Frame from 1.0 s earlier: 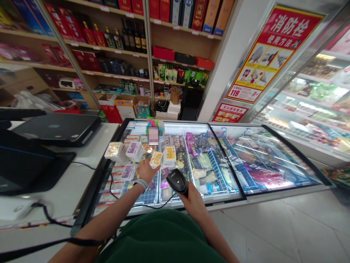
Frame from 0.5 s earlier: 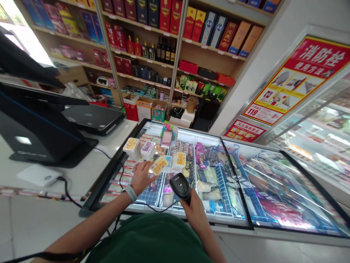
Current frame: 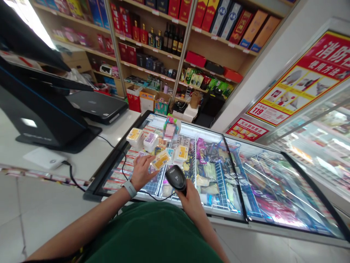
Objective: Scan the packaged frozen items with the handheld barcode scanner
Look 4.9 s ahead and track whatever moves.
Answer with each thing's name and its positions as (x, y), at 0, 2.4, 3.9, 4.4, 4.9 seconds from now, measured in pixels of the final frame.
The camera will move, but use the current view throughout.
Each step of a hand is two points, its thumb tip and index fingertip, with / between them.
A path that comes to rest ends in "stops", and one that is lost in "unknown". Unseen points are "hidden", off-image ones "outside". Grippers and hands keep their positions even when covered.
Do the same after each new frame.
black handheld barcode scanner: (176, 178) (190, 176) (191, 177) (186, 176) (180, 175)
clear box with yellow label: (161, 160) (144, 157) stops
left hand: (158, 169)/(155, 158) (168, 164)/(161, 154) (172, 161)/(166, 154) (164, 163)/(161, 153) (161, 168)/(160, 155)
right hand: (179, 189)/(180, 187) (191, 187)/(192, 184) (189, 188)/(193, 186) (186, 188)/(189, 185) (181, 187)/(184, 182)

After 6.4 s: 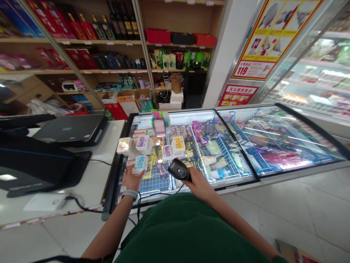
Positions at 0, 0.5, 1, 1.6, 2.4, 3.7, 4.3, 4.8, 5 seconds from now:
black handheld barcode scanner: (179, 170) (185, 170) (188, 170) (185, 170) (177, 172) (179, 170) (191, 166) (192, 167) (189, 167)
clear box with purple label: (167, 151) (167, 151) (165, 152) (164, 153) (156, 161) (139, 163) stops
left hand: (143, 170)/(134, 165) (166, 161)/(156, 156) unknown
right hand: (183, 180)/(184, 175) (189, 180)/(190, 175) (192, 180)/(194, 177) (189, 179)/(191, 175) (183, 182)/(183, 177) (184, 180)/(185, 176) (195, 177)/(196, 173) (195, 177)/(196, 174) (193, 177)/(193, 172)

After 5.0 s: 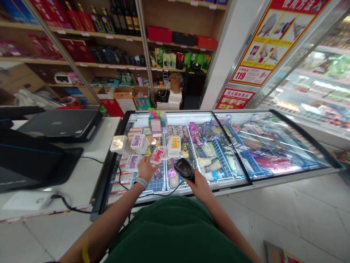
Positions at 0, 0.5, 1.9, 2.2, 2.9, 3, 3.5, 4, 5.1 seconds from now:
black handheld barcode scanner: (184, 169) (175, 171) (172, 173) (171, 174) (179, 171) (181, 170) (187, 171) (183, 170) (166, 175)
clear box with red label: (157, 156) (151, 161) (140, 161) (131, 164) stops
clear box with purple label: hidden (162, 153) (162, 153) (162, 153) (162, 153) (162, 153) (162, 152) (158, 154) (152, 163)
left hand: (158, 164)/(153, 156) (150, 170)/(144, 160) (142, 170)/(133, 162) (134, 170)/(125, 165) (157, 165)/(148, 156) (163, 162)/(152, 154) (167, 158)/(158, 155) (160, 163)/(153, 157) (151, 173)/(146, 162)
right hand: (187, 179)/(188, 174) (179, 180)/(180, 175) (177, 183)/(178, 178) (177, 183)/(177, 178) (183, 181)/(184, 176) (185, 181)/(187, 177) (190, 181)/(191, 176) (187, 180)/(188, 176) (172, 185)/(173, 180)

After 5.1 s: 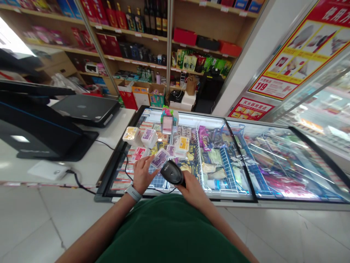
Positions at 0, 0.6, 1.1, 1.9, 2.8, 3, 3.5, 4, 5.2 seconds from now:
black handheld barcode scanner: (172, 173) (173, 172) (176, 173) (192, 175) (185, 171) (183, 172) (177, 173) (177, 173) (187, 173)
clear box with purple label: (160, 159) (157, 158) (138, 154) (139, 154) (139, 154) (139, 154) (139, 154) (139, 154) hidden
clear box with purple label: (171, 150) (171, 150) (171, 150) (172, 151) (161, 159) (160, 158) (159, 159) (160, 160) (138, 153)
left hand: (157, 167)/(155, 156) (156, 166)/(150, 155) (142, 161)/(130, 153) (175, 157)/(167, 151) (160, 167)/(157, 157) (158, 168)/(155, 157) (157, 168)/(153, 157) (157, 168)/(154, 157) (166, 158)/(157, 145)
right hand: (177, 184)/(178, 179) (178, 184)/(178, 179) (180, 184)/(181, 179) (194, 186)/(196, 182) (187, 182)/(190, 179) (186, 183)/(188, 180) (181, 184)/(182, 179) (181, 184)/(182, 180) (189, 183)/(191, 180)

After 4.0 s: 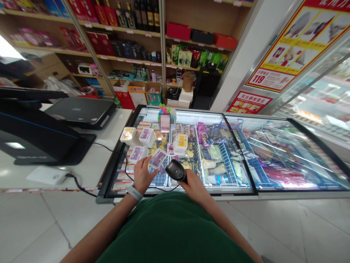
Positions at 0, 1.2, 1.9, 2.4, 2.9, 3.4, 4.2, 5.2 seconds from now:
black handheld barcode scanner: (176, 171) (186, 170) (196, 172) (192, 170) (178, 170) (176, 169) (177, 170) (192, 169)
clear box with purple label: (158, 159) (136, 153) (136, 153) (136, 153) (136, 153) (136, 153) hidden hidden
clear box with yellow label: (182, 141) (182, 141) (182, 141) (175, 145) (163, 154) (163, 155) (135, 152) (135, 152)
left hand: (156, 167)/(152, 156) (164, 156)/(154, 144) (188, 147)/(177, 139) (175, 153)/(170, 142) (162, 162)/(158, 151) (162, 163)/(158, 152) (139, 158)/(128, 152) (181, 153)/(171, 141)
right hand: (180, 182)/(182, 178) (189, 180)/(190, 177) (198, 182)/(199, 179) (195, 180)/(196, 177) (183, 181)/(183, 176) (180, 181)/(181, 176) (181, 181)/(182, 177) (194, 180)/(196, 176)

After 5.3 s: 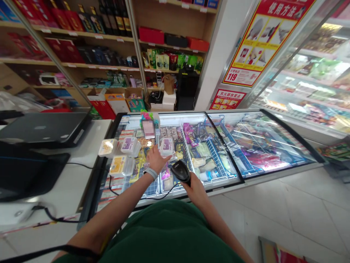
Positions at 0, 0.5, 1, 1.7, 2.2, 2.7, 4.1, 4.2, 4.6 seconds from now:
black handheld barcode scanner: (180, 172) (184, 171) (180, 171) (164, 176) (166, 174) (168, 174) (183, 172) (182, 171) (175, 173)
clear box with purple label: (166, 145) (166, 145) (158, 153) (147, 161) (142, 166) hidden (141, 166) (141, 166) hidden
clear box with blue label: hidden hidden (166, 147) (166, 147) (166, 147) (166, 147) (165, 147) (164, 148) (159, 155)
left hand: (170, 155)/(158, 145) (171, 151)/(162, 145) (158, 162)/(154, 151) (147, 171)/(142, 160) (147, 172)/(138, 166) unknown
right hand: (183, 182)/(185, 177) (186, 181)/(188, 178) (182, 181)/(183, 177) (169, 186)/(170, 182) (171, 184)/(172, 181) (172, 185)/(173, 180) (186, 182)/(187, 179) (185, 182)/(186, 179) (178, 184)/(179, 179)

